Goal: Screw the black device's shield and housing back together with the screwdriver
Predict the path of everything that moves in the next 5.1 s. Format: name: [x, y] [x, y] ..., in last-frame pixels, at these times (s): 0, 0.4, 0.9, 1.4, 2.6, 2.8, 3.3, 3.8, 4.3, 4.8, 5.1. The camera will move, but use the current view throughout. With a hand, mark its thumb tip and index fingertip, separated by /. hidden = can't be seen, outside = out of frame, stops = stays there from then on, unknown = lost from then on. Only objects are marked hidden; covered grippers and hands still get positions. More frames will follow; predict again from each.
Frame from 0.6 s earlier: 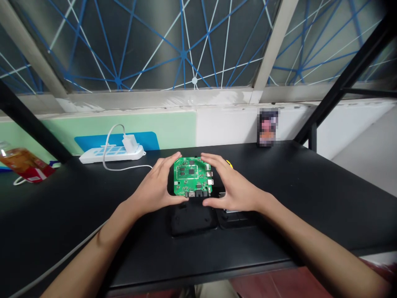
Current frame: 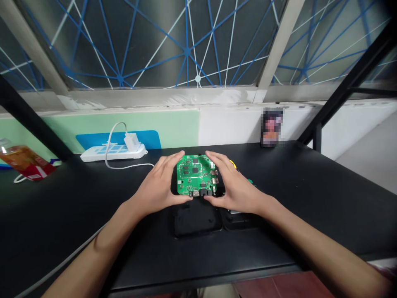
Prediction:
left hand: [188, 196]/[186, 151] [188, 197]/[187, 152] [194, 200]/[197, 160] [195, 201]/[187, 152] [193, 192]/[176, 143] [192, 192]/[179, 144] [190, 199]/[187, 151] [189, 195]/[185, 151] [188, 195]/[192, 155] [189, 196]/[200, 163] [191, 194]/[199, 161]
right hand: [208, 195]/[205, 153] [208, 196]/[205, 153] [202, 201]/[198, 159] [202, 218]/[214, 149] [201, 198]/[215, 144] [204, 197]/[214, 144] [207, 199]/[208, 148] [206, 198]/[212, 146] [204, 198]/[209, 146] [200, 202]/[203, 154] [199, 205]/[201, 156]

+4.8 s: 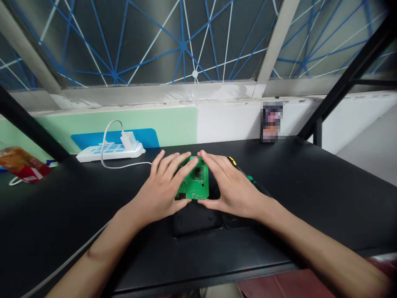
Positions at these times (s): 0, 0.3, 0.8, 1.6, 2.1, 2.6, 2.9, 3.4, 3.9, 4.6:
green circuit board: [194, 180] [193, 177] [190, 177] [194, 177] [195, 178] [194, 177] [192, 177] [196, 176] [198, 177] [193, 195]
left hand: [188, 195]/[199, 160] [190, 193]/[197, 158] [200, 208]/[180, 143] [197, 206]/[174, 135] [187, 200]/[186, 147] [184, 198]/[186, 149] [182, 200]/[183, 148] [185, 204]/[176, 146] [179, 241]/[191, 170] [178, 232]/[183, 166]
right hand: [199, 201]/[201, 151] [198, 203]/[199, 153] [197, 223]/[202, 150] [199, 210]/[205, 147] [207, 198]/[203, 149] [217, 191]/[203, 152] [213, 189]/[203, 149] [216, 188]/[211, 144] [218, 188]/[213, 145] [216, 203]/[205, 152]

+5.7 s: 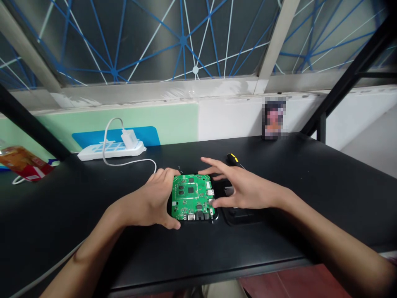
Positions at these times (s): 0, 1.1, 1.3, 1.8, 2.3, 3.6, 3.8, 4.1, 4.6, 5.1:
green circuit board: [193, 198] [193, 208] [194, 214] [194, 214] [196, 217] stops
black cover with metal shield and label: [239, 209] [239, 209] [239, 209] [239, 209] [239, 209] [212, 174] [204, 174] [203, 171] [203, 168] [202, 167]
black plastic housing tray: [194, 218] [195, 210] [195, 215] [195, 215] [195, 224] stops
left hand: [178, 226]/[182, 183] [176, 240]/[183, 200] [172, 248]/[182, 206] [172, 246]/[182, 204] [222, 232]/[212, 182] [195, 202]/[194, 148] [191, 197]/[190, 149] [186, 193]/[190, 150] [187, 188]/[189, 148] [191, 186]/[193, 146]
right hand: [213, 207]/[201, 158] [230, 161]/[231, 152] [232, 163]/[231, 153] [228, 158]/[231, 146] [227, 156]/[228, 146] [222, 167]/[210, 150] [214, 206]/[208, 146] [213, 196]/[210, 142] [213, 191]/[214, 138] [213, 191]/[215, 137]

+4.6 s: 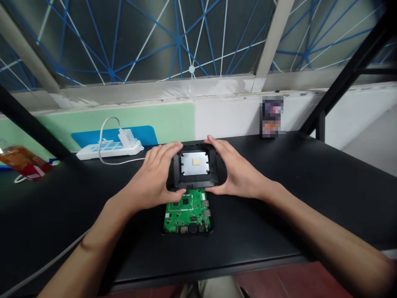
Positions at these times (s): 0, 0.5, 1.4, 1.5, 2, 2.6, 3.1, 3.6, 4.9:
black cover with metal shield and label: [195, 166] [194, 165] [195, 170] [195, 170] [195, 177] [194, 169] [193, 166] [194, 165] [191, 204]
left hand: [182, 186]/[183, 146] [186, 185]/[186, 144] [193, 189]/[200, 149] [192, 186]/[200, 149] [201, 205]/[194, 141] [197, 198]/[178, 133] [185, 188]/[181, 140] [186, 187]/[183, 144] [178, 227]/[192, 182]
right hand: [208, 189]/[207, 136] [207, 189]/[208, 135] [196, 195]/[200, 146] [196, 197]/[200, 146] [199, 217]/[198, 144] [206, 197]/[209, 134] [208, 189]/[212, 131] [208, 190]/[213, 132] [209, 237]/[192, 163]

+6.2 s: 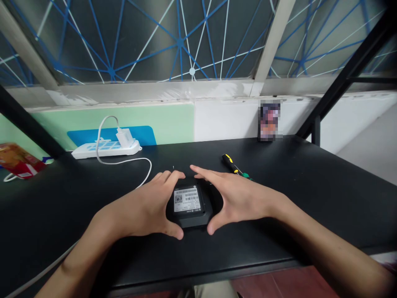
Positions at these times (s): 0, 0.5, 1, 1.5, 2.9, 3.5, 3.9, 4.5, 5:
black cover with metal shield and label: [190, 204] [190, 203] [190, 203] [192, 203] [193, 213] stops
yellow and black screwdriver: [232, 165] [232, 165] [232, 165] hidden [227, 149] [227, 150] [228, 149] [222, 153] [221, 155]
small silver screw: hidden hidden hidden [211, 184] [211, 184] [211, 183] [207, 186] [201, 192] [202, 193]
left hand: [178, 230]/[189, 183] [177, 233]/[189, 185] [179, 235]/[185, 188] [181, 237]/[183, 179] [184, 258]/[187, 190] stops
right hand: [210, 233]/[192, 165] [206, 232]/[190, 169] [203, 221]/[191, 166] [224, 155]/[228, 149] [226, 144]/[230, 129] [226, 143]/[231, 129] [228, 139]/[235, 129] [223, 144]/[230, 133] [222, 148]/[228, 134]

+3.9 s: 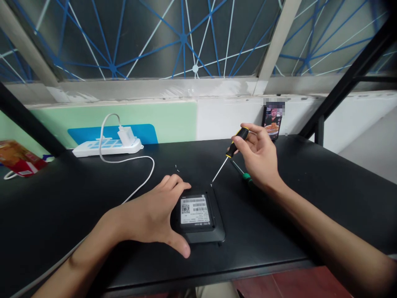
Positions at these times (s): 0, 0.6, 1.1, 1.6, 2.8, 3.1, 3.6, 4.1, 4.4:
black cover with metal shield and label: [198, 214] [198, 213] [198, 214] [198, 214] [199, 213] [199, 213] [195, 204] stops
yellow and black screwdriver: [233, 148] [228, 152] [227, 154] [228, 152] [202, 164] [206, 157] [222, 157] [217, 166] [218, 165]
small silver screw: [212, 185] [206, 192] [207, 192] [207, 193] hidden hidden hidden hidden hidden
small silver screw: [176, 166] [176, 166] [176, 166] [176, 166] [176, 167] [177, 162] [205, 197] [209, 211] [211, 211]
left hand: [191, 259]/[193, 188] [190, 258]/[193, 189] [191, 259]/[193, 189] [192, 258]/[193, 189] [193, 254]/[196, 187] [192, 250]/[195, 186] [187, 233]/[190, 179] stops
right hand: [234, 138]/[240, 127] [229, 143]/[235, 132] [227, 147]/[233, 133] [227, 148]/[234, 130] [199, 168]/[215, 160] [206, 160]/[223, 151] [224, 144]/[227, 135] [215, 154]/[215, 143] [215, 154]/[215, 143]

